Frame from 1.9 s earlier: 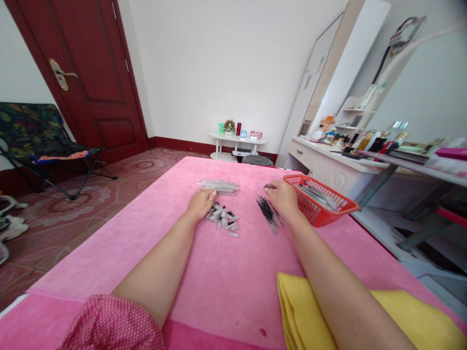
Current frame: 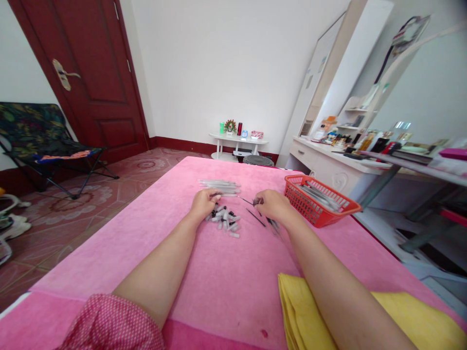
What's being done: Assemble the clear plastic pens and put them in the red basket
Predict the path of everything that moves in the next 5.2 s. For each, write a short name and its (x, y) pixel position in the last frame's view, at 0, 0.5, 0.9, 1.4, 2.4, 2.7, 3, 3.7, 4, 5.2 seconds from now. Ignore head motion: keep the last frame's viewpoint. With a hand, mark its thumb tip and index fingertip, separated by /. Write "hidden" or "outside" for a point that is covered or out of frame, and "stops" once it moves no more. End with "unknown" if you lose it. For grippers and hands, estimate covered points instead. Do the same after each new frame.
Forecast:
clear pen barrel: (223, 196) (224, 198) (227, 199) (212, 181) (216, 193) (220, 194) (219, 194) (223, 196) (227, 196) (228, 196)
left hand: (219, 197)/(224, 194) (219, 198)/(225, 195) (223, 201)/(229, 199) (213, 186)/(214, 184) (220, 194)/(223, 190) (221, 197)/(225, 192) (220, 196)/(224, 192) (220, 197)/(226, 193) (222, 200)/(230, 196) (224, 200)/(230, 197)
right hand: (259, 206)/(255, 206) (259, 207)/(255, 207) (256, 202)/(251, 203) (241, 212)/(235, 210) (247, 201)/(242, 194) (248, 200)/(243, 195) (243, 216)/(239, 211) (245, 202)/(241, 199) (248, 199)/(245, 196) (248, 196)/(248, 195)

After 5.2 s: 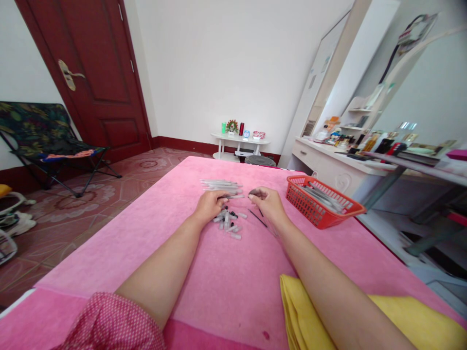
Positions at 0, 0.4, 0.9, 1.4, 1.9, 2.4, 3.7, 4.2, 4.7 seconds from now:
clear pen barrel: (230, 196) (230, 197) (231, 197) (233, 198) (235, 199) (234, 200) (208, 180) (221, 188) (225, 190)
black pen end plug: (250, 193) (248, 197) (246, 198) (247, 199) (248, 199) hidden (199, 171) (206, 179) (208, 184)
clear pen cap: hidden hidden hidden hidden hidden hidden (243, 217) (241, 198) (245, 194)
left hand: (226, 200)/(232, 197) (226, 200)/(232, 196) (227, 201)/(233, 197) (228, 202)/(234, 198) (228, 202)/(235, 198) (228, 203)/(235, 199) (219, 182)/(214, 182) (226, 186)/(225, 185) (235, 188)/(231, 187)
right hand: (250, 196)/(250, 196) (249, 199)/(248, 196) (248, 199)/(247, 197) (247, 198)/(249, 200) (249, 194)/(250, 206) (247, 198)/(249, 205) (244, 217)/(244, 216) (241, 202)/(241, 199) (248, 196)/(246, 197)

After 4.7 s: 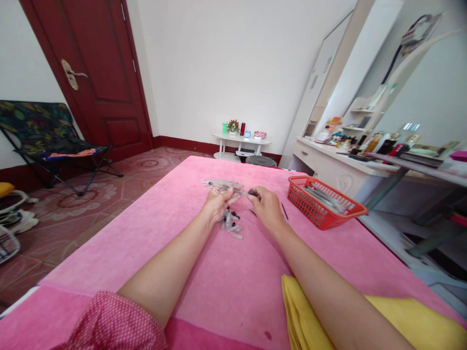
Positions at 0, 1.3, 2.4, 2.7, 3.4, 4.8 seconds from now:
clear pen barrel: (228, 190) (309, 185) hidden hidden hidden hidden
clear pen barrel: hidden hidden (230, 194) (231, 194) (197, 186) (230, 190)
left hand: (237, 189)/(233, 187) (208, 184)/(209, 183) (224, 195)/(227, 192) (227, 197)/(231, 194) (201, 185)/(199, 185) (229, 196)/(235, 189)
right hand: (250, 196)/(248, 197) (311, 184)/(315, 182) (254, 204)/(250, 205) (248, 208)/(243, 208) (262, 204)/(258, 204) (263, 190)/(258, 189)

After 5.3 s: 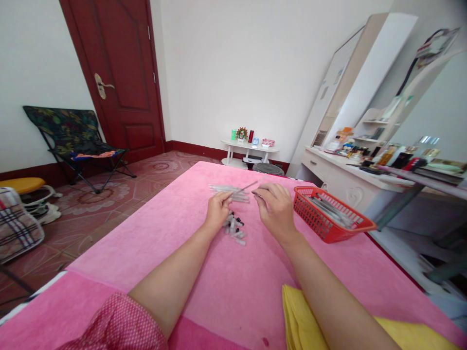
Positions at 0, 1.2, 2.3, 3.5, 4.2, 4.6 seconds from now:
clear pen barrel: (239, 191) (229, 198) (239, 204) stops
left hand: (231, 199)/(237, 193) (229, 200)/(235, 194) (236, 209)/(245, 203) (238, 210)/(246, 208) (238, 211)/(248, 208) (235, 208)/(245, 203)
right hand: (257, 196)/(252, 193) (258, 213)/(258, 212) (254, 206)/(253, 203) (254, 204)/(255, 214) (253, 203)/(254, 215) (251, 203)/(251, 217)

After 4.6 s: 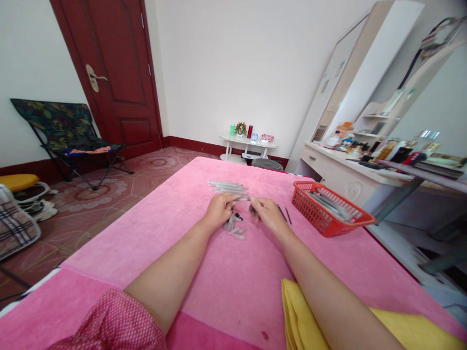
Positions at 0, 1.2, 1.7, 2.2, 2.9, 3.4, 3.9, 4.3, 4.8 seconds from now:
clear pen barrel: (239, 199) (219, 185) (219, 189) (225, 192) (232, 193) (233, 196) (244, 193) hidden hidden
black pen end plug: hidden (218, 175) (206, 183) (210, 186) (213, 189) (214, 186) (233, 184) hidden hidden
clear pen cap: hidden (243, 229) (253, 199) (252, 197) (251, 197) (250, 202) (254, 200) hidden hidden
left hand: (234, 203)/(244, 198) (224, 188)/(225, 184) (224, 186)/(221, 185) (229, 187)/(226, 187) (235, 190)/(231, 189) (236, 194)/(228, 192) (244, 194)/(241, 197) (212, 188)/(213, 187) (234, 195)/(235, 202)
right hand: (250, 198)/(251, 212) (243, 233)/(238, 231) (253, 199)/(251, 195) (252, 198)/(254, 195) (252, 200)/(254, 201) (252, 201)/(256, 204) (253, 202)/(252, 203) unknown

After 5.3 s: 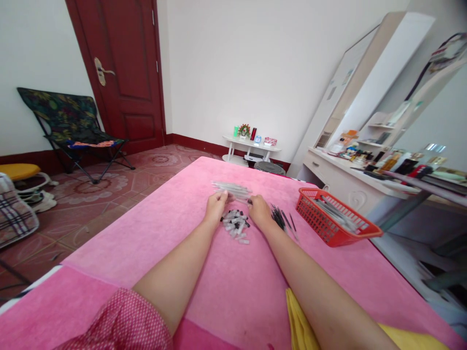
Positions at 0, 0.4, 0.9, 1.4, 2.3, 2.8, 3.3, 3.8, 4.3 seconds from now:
clear pen barrel: (237, 199) (237, 200) (223, 194) (219, 192) (233, 197) (216, 189) (216, 191) (228, 195) (235, 196)
black ink refill: hidden hidden (276, 213) (253, 201) (250, 202) hidden hidden hidden hidden
black pen end plug: hidden hidden hidden hidden hidden hidden (249, 223) (255, 203) (254, 201)
left hand: (229, 190)/(232, 196) (238, 197)/(237, 198) (231, 192)/(231, 194) (223, 189)/(224, 191) (235, 194)/(233, 195) (217, 187)/(218, 188) (220, 189)/(222, 189) (233, 193)/(232, 195) (236, 194)/(235, 196)
right hand: (250, 205)/(249, 202) (245, 205)/(242, 205) (274, 217)/(278, 216) (262, 213)/(260, 213) (258, 205)/(254, 205) (254, 224)/(252, 223) (256, 226)/(250, 222) (255, 208)/(254, 204) (256, 204)/(257, 200)

